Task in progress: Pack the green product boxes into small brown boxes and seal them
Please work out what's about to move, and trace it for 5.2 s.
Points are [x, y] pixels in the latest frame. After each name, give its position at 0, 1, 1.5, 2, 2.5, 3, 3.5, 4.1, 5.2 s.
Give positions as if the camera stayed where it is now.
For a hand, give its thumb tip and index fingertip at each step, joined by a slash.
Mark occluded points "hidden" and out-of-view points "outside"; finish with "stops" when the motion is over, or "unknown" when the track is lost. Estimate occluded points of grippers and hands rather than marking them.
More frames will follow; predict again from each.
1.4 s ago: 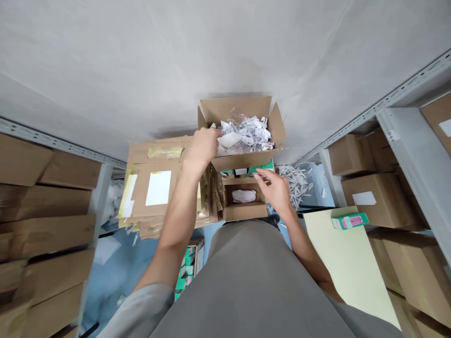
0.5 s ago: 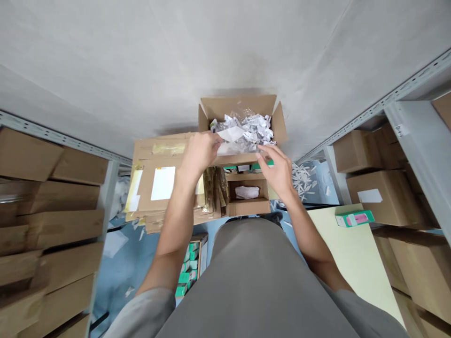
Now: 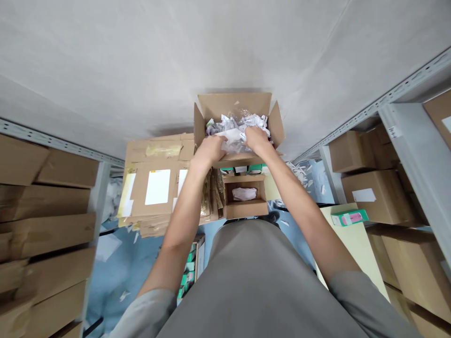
small brown cardboard box: [245, 196] [245, 196] [245, 196] [245, 196] [245, 196] [246, 195] [278, 210] [354, 264] [381, 274]
green product box with pink picture: [350, 218] [350, 218] [350, 218] [350, 218] [350, 218] [350, 218] [350, 218] [350, 218] [370, 225]
clear plastic wrap: [236, 136] [250, 132] [234, 139] [229, 132] stops
crumpled white paper ball: hidden hidden [260, 132] [254, 165] [249, 190] [253, 191] [290, 205] [365, 270] [391, 280]
left hand: [224, 152]/[227, 140] [235, 131]/[238, 125] [229, 139]/[230, 128] [220, 127]/[217, 122] [227, 172]/[218, 153] [225, 200]/[226, 200] [257, 200]/[257, 195] [343, 242]/[343, 242] [357, 229]/[362, 218]
right hand: [245, 140]/[243, 136] [268, 129]/[268, 122] [253, 134]/[254, 127] unknown

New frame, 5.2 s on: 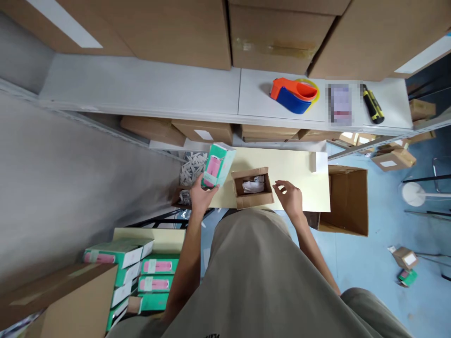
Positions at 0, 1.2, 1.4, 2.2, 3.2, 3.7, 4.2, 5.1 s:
small brown cardboard box: [252, 187] [254, 188] [253, 187] [252, 185] [150, 297] outside stops
green product box with pink picture: [217, 166] [254, 183] [254, 184] [251, 183] [147, 295] [133, 315] stops
crumpled white paper wad: hidden hidden hidden hidden hidden hidden [15, 311] outside
left hand: [216, 185]/[208, 173] [238, 192]/[244, 178] [239, 192]/[244, 179] [233, 189]/[235, 189] [141, 330]/[146, 324] outside outside outside
right hand: [275, 186]/[273, 184] [270, 189]/[266, 175] [270, 188]/[265, 176] [272, 184]/[271, 186] [156, 270]/[163, 268] [67, 330]/[84, 315] outside outside

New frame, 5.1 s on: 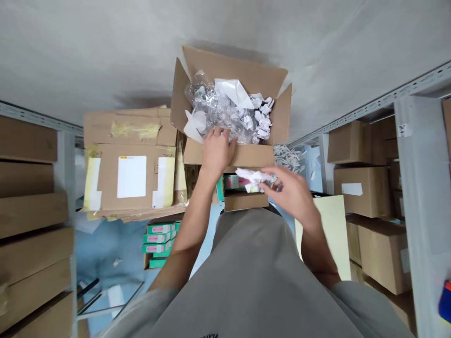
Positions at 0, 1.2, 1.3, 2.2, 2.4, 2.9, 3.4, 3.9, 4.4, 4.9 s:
small brown cardboard box: [245, 192] [245, 192] [245, 192] [245, 192] [244, 186] [256, 193] [323, 242] [330, 257] [337, 259] [331, 257]
green product box with pink picture: [240, 182] [240, 182] [240, 182] [240, 182] [243, 180] [255, 187] [322, 238] [327, 254] [334, 256] hidden
crumpled white paper wad: [255, 177] [256, 178] [256, 178] [256, 178] [256, 179] [269, 187] [329, 246] [331, 265] [335, 264] hidden
small crumpled paper ball: hidden hidden hidden [240, 189] [234, 188] [241, 190] [316, 228] [325, 244] hidden hidden
left hand: [234, 136]/[231, 133] [232, 138]/[227, 133] [232, 138]/[226, 132] [221, 182]/[213, 175] [229, 188]/[220, 180] [234, 190]/[232, 189] [316, 225]/[315, 223] [321, 244]/[320, 235] [329, 245]/[350, 239] [327, 243]/[330, 243]
right hand: [262, 179]/[261, 170] [250, 138]/[251, 131] [252, 136]/[254, 132] [250, 193]/[247, 192] [262, 186]/[265, 184] [276, 196]/[274, 198] [327, 257]/[322, 256] [326, 278]/[322, 274] [340, 270]/[349, 270] [330, 271]/[329, 264]

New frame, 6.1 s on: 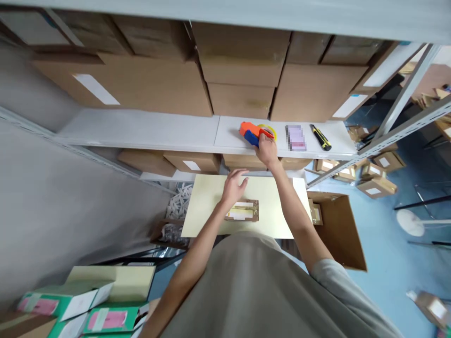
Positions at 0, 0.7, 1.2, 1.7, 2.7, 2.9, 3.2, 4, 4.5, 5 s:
orange and blue tape dispenser: [256, 134] [248, 198] [243, 217] [242, 218] [242, 208] [240, 207] [242, 207] [274, 208] [281, 212] [280, 207]
left hand: [246, 178]/[250, 173] [244, 216]/[244, 211] [234, 209]/[233, 208] [232, 211]/[233, 214] [221, 204]/[223, 210] [223, 205]/[225, 210] [224, 206]/[224, 206] [230, 201]/[234, 200] stops
right hand: [255, 146]/[258, 138] [244, 204]/[244, 206] [244, 227]/[244, 220] [243, 225]/[248, 222] [241, 213]/[250, 213] [238, 211]/[250, 212] [238, 212]/[250, 213] [268, 216]/[278, 217] [269, 220]/[279, 220] [269, 212]/[271, 212]

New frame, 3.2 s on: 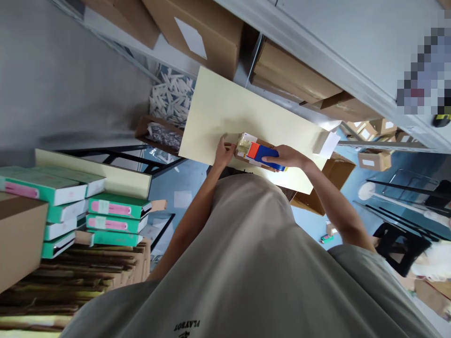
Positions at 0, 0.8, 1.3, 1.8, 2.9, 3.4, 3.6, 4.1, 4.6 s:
small brown cardboard box: [252, 150] [258, 154] [260, 155] [260, 155] [260, 143] [259, 151] stops
orange and blue tape dispenser: [267, 157] [311, 177] [307, 176] [300, 164] [301, 167] [299, 162] [289, 177] [286, 217] [284, 216]
left hand: [236, 139]/[233, 136] [248, 138]/[250, 136] [250, 139]/[250, 136] [252, 140]/[250, 134] [236, 151]/[233, 147] [245, 175]/[243, 172] [266, 186]/[264, 182] [272, 202]/[267, 196] [273, 204]/[271, 202]
right hand: [260, 160]/[271, 163] [297, 180]/[300, 180] [287, 177]/[293, 177] [284, 163]/[284, 162] [273, 165]/[271, 153] [290, 163]/[291, 160] [281, 174]/[280, 173] [282, 214]/[279, 205] [284, 216]/[282, 210]

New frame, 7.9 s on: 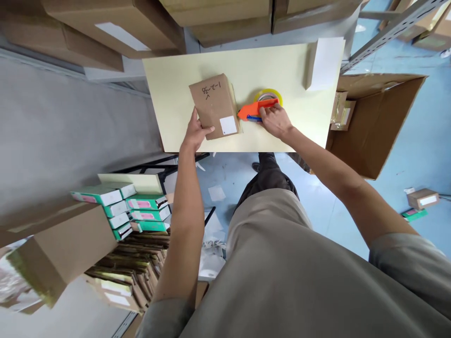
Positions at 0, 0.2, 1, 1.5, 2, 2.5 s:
small brown cardboard box: [215, 107] [216, 107] [221, 108] [224, 118] [225, 119] [221, 119]
orange and blue tape dispenser: [259, 108] [254, 113] [285, 118] [264, 124] [282, 114] [277, 111]
right hand: [256, 117]/[261, 107] [252, 124]/[254, 115] [278, 130]/[283, 122] [263, 134]/[264, 126] [276, 128]/[280, 117] [268, 120]/[276, 115]

